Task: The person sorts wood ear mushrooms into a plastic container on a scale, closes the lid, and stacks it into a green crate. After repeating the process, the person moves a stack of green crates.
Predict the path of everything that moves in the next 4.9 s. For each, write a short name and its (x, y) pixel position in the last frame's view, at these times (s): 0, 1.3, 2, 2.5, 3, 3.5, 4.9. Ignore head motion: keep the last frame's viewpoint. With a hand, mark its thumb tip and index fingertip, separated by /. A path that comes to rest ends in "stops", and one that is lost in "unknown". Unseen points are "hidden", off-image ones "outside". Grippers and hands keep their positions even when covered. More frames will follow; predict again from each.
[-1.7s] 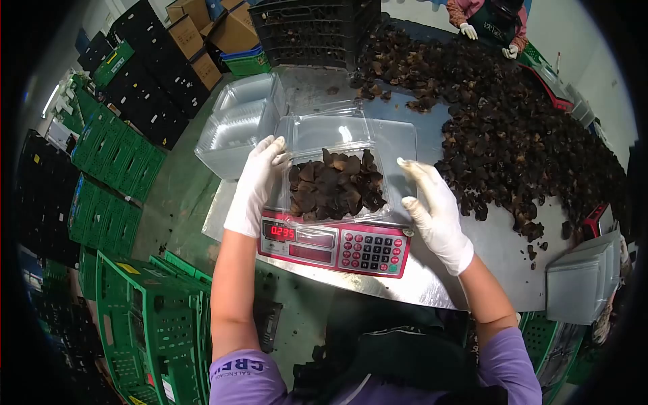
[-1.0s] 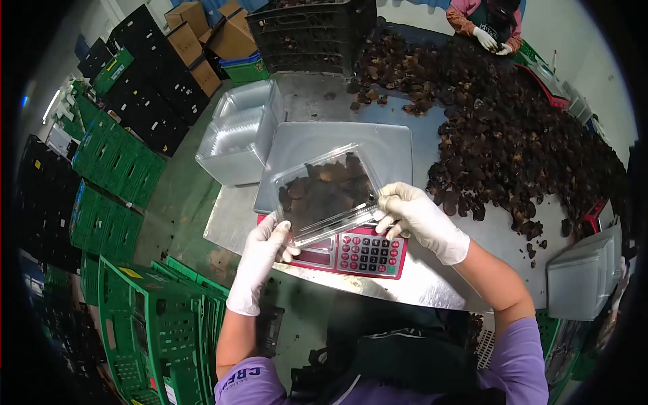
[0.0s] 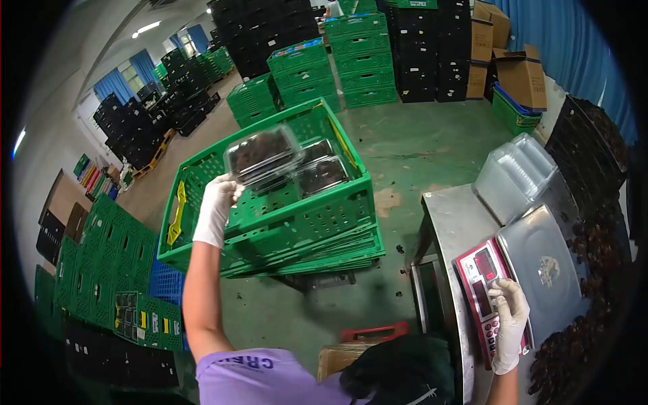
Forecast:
clear plastic clamshell container: (508, 177) (519, 180) (548, 276) (553, 289) stops
left hand: (233, 185)/(237, 175) (505, 181)/(509, 176) (525, 288)/(534, 291) (496, 394)/(524, 370) outside (525, 384)/(547, 366) (555, 350)/(567, 328)
right hand: (497, 300)/(499, 284) (515, 379)/(518, 374) (538, 382)/(551, 376) outside/(536, 403) unknown

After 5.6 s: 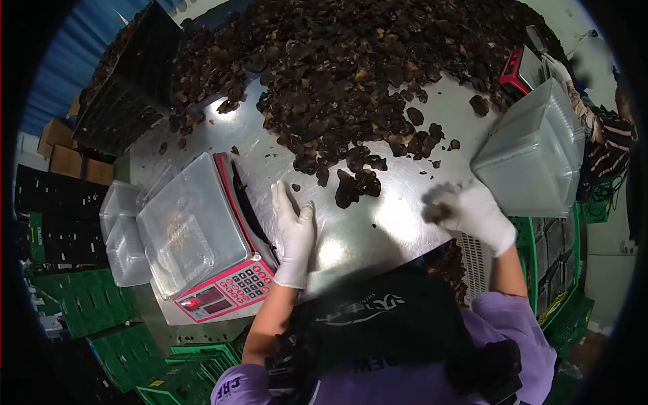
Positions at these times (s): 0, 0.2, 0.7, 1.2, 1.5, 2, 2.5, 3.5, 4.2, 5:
left hand: (308, 206)/(278, 182) (314, 195)/(280, 174) (308, 209)/(292, 185) (313, 173)/(298, 163) (353, 201)/(352, 184) (346, 198)/(339, 184) (333, 213)/(330, 207) (311, 186)/(319, 178) (333, 161)/(321, 152) (298, 157)/(287, 142)
right hand: (440, 221)/(435, 202) (444, 222)/(449, 202) (341, 147)/(346, 142) (376, 152)/(375, 138) (428, 174)/(426, 164) (430, 175)/(427, 162) (407, 196)/(405, 178) (383, 169)/(379, 169) (461, 239)/(468, 228) (377, 176)/(376, 172)

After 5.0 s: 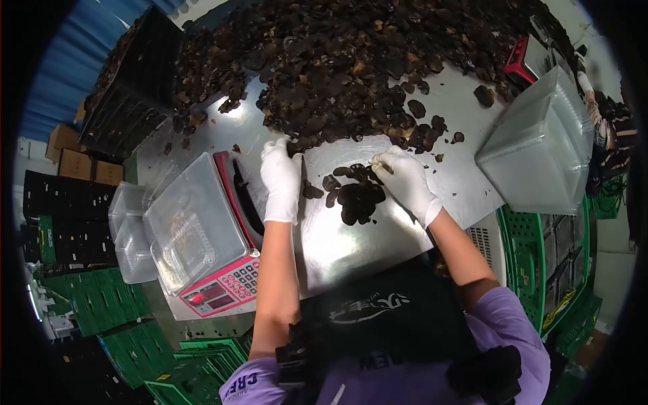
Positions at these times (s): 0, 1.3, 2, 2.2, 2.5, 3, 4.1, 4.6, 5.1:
handful of wood ear mushrooms: (357, 197) (357, 197) (357, 197) (357, 197) (357, 197) (357, 197) (356, 180) (173, 245) (179, 251)
left hand: (297, 154)/(286, 138) (311, 172)/(306, 172) (331, 142)/(326, 129) (330, 144)/(326, 134) (325, 168)/(320, 157) (332, 235)/(295, 186) (361, 184)/(351, 159) (194, 252)/(158, 221) (183, 278)/(148, 244)
right hand: (376, 171)/(376, 167) (368, 161)/(366, 144) (393, 180)/(388, 169) (386, 181)/(386, 163) (346, 141)/(344, 131) (471, 248)/(472, 224) (357, 196)/(355, 158) (182, 244)/(173, 224) (233, 217)/(231, 193)

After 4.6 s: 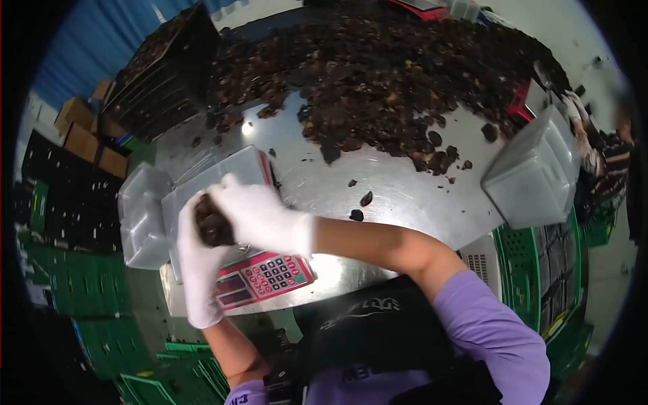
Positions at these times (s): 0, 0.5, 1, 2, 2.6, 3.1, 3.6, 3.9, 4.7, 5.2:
handful of wood ear mushrooms: (213, 222) (205, 236) stops
left hand: (230, 234)/(202, 194) (206, 263)/(176, 221) (165, 261)/(147, 247) (363, 218)/(329, 192) (372, 213)/(323, 187) (370, 212)/(323, 186) (360, 227)/(330, 198) (362, 228)/(336, 201) (344, 185)/(339, 180) (344, 210)/(331, 202)
right hand: (225, 221)/(220, 199) (287, 201)/(285, 180) (349, 217)/(348, 215) (411, 134)/(421, 118) (429, 142)/(435, 122) (481, 272)/(483, 266) (411, 167)/(411, 159) (422, 189)/(424, 181) (389, 214)/(388, 199) (377, 182)/(378, 171)

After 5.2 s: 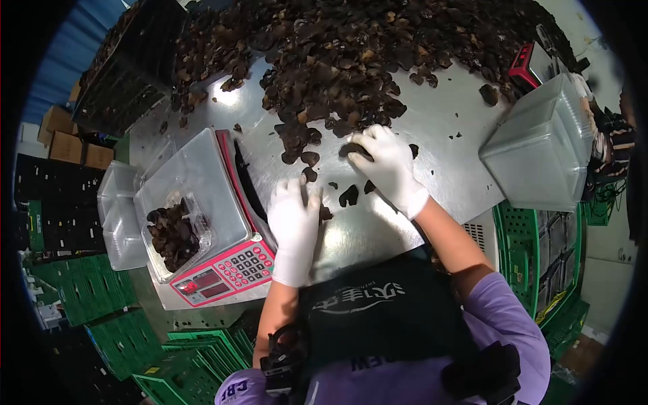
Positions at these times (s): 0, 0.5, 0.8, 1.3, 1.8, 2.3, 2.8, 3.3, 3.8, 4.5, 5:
handful of wood ear mushrooms: hidden hidden hidden hidden hidden (367, 191) (367, 191) (367, 191) (361, 194) (365, 187) (157, 240)
left hand: (316, 191)/(301, 183) (331, 194)/(329, 185) (357, 187)/(355, 183) (350, 199)/(344, 187) (311, 156)/(313, 156) (296, 135)/(276, 121) (291, 151)/(290, 139) (298, 175)/(295, 146) (337, 232)/(309, 185) (357, 198)/(353, 175) (174, 254)/(143, 228)
right hand: (353, 157)/(354, 144) (385, 198)/(380, 182) (443, 179)/(445, 167) (410, 162)/(411, 143) (396, 181)/(394, 167) (367, 144)/(364, 140) (344, 108)/(354, 103) (387, 124)/(384, 121) (376, 211)/(382, 154) (364, 202)/(358, 173) (179, 248)/(150, 214)

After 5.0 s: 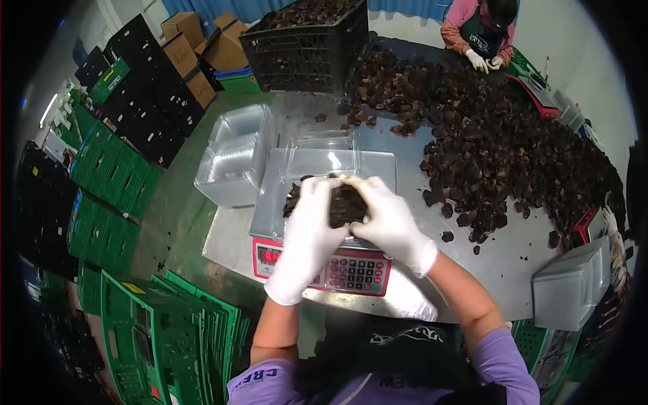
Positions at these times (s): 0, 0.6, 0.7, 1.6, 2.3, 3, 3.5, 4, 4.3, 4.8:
clear plastic clamshell container: (322, 197) (322, 197) (322, 197) (322, 206) (320, 212) (197, 265) (134, 373) (156, 379) hidden hidden
handful of wood ear mushrooms: (294, 200) (294, 200) (294, 200) (294, 200) (313, 214) (208, 257) (136, 375) (158, 379) hidden hidden
handful of wood ear mushrooms: (345, 205) (331, 207) (331, 207) (331, 207) (328, 214) (205, 261) (134, 370) (156, 377) hidden hidden
left hand: (343, 224)/(338, 186) (296, 212)/(267, 172) (265, 202)/(250, 179) (254, 144)/(276, 159) (282, 245)/(279, 220) (178, 312)/(168, 293) (139, 391)/(134, 387) (169, 399)/(167, 397) (129, 371)/(115, 370) (220, 183)/(229, 174)
right hand: (353, 224)/(348, 180) (391, 229)/(390, 203) (396, 229)/(395, 206) (378, 245)/(369, 221) (367, 242)/(365, 228) (256, 283)/(249, 257) (300, 260)/(297, 254) (312, 249)/(308, 245) (326, 253)/(321, 247) (432, 258)/(428, 250)

